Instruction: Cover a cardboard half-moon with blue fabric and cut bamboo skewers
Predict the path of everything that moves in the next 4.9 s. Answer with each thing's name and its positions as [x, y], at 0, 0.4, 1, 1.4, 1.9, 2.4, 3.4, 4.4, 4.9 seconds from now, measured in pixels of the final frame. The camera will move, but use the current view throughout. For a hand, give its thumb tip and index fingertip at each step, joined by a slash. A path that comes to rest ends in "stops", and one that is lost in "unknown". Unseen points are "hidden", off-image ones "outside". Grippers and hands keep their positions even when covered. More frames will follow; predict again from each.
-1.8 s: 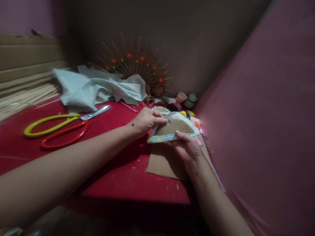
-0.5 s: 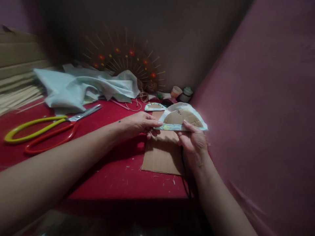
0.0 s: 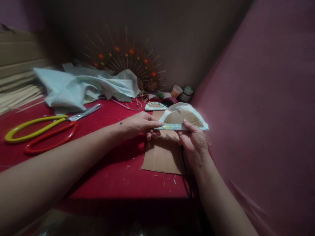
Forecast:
cardboard half-moon with blue fabric: [182, 118] [182, 118] [183, 119] [184, 119] [183, 118] [182, 119] [180, 119] [215, 111] [227, 123]
pink hot glue gun: hidden hidden hidden hidden hidden hidden hidden [193, 134] [180, 119]
left hand: [164, 126]/[161, 132] [158, 128]/[158, 128] [159, 130]/[166, 125] [161, 133]/[168, 128] [158, 120]/[158, 113] [166, 129]/[162, 121] [160, 120]/[158, 124] [187, 134]/[185, 134] unknown
right hand: [183, 121]/[187, 112] [179, 121]/[185, 110] [179, 121]/[185, 110] [180, 121]/[185, 111] [182, 121]/[189, 112] [181, 122]/[186, 110] [178, 122]/[185, 110] [215, 115]/[220, 105] [223, 127]/[229, 115]

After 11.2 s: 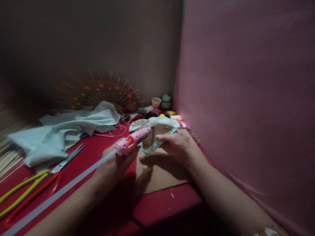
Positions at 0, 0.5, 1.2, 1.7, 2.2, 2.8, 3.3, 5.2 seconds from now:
cardboard half-moon with blue fabric: [158, 132] [161, 131] [158, 128] [159, 128] [157, 128] [156, 128] [156, 129] [172, 127]
pink hot glue gun: [132, 142] [137, 142] [143, 144] [144, 144] [144, 145] [146, 147] hidden hidden
right hand: [156, 137]/[153, 126] [154, 138]/[152, 126] [153, 137]/[151, 126] [154, 138]/[152, 126] [153, 137]/[150, 128] [153, 136]/[149, 128] [153, 135]/[149, 128] [173, 130]/[175, 122]

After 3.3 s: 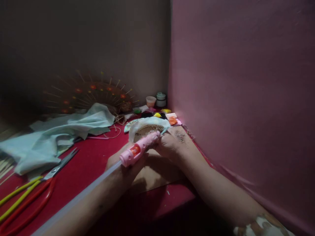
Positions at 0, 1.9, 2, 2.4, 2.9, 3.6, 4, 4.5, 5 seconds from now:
cardboard half-moon with blue fabric: [148, 128] [164, 126] [162, 127] [155, 132] [154, 134] [153, 136] [153, 135] [149, 131] [146, 133]
right hand: [146, 135]/[141, 128] [166, 128]/[167, 121] unknown

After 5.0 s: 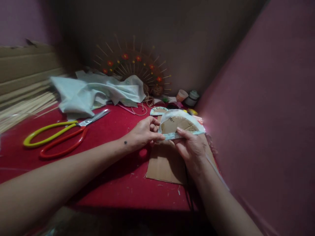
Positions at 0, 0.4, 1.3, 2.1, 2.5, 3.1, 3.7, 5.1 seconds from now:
cardboard half-moon with blue fabric: [180, 125] [178, 127] [175, 130] [175, 131] [173, 133] [175, 133] [174, 134] [181, 135]
left hand: [166, 137]/[160, 126] [162, 117]/[166, 122] [164, 116]/[170, 133] [163, 114]/[162, 121] [163, 123]/[162, 127] [164, 130]/[170, 125] [166, 127]/[163, 134] [175, 133]/[180, 131]
right hand: [177, 128]/[182, 117] [179, 130]/[184, 116] [175, 132]/[177, 120] [173, 134]/[174, 121] [170, 135]/[171, 120] [172, 136]/[174, 114] [172, 137]/[173, 113] [173, 139]/[172, 115]

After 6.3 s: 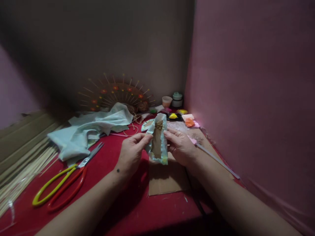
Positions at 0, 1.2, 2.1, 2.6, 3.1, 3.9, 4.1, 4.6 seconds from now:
cardboard half-moon with blue fabric: [157, 140] [160, 156] [161, 152] [162, 153] [159, 161] stops
right hand: [162, 132]/[155, 129] [156, 146]/[153, 147] [158, 142]/[154, 141] [157, 144]/[153, 144] [153, 152]/[152, 156] [152, 153]/[152, 158] [153, 153]/[154, 158] [154, 152]/[153, 154]

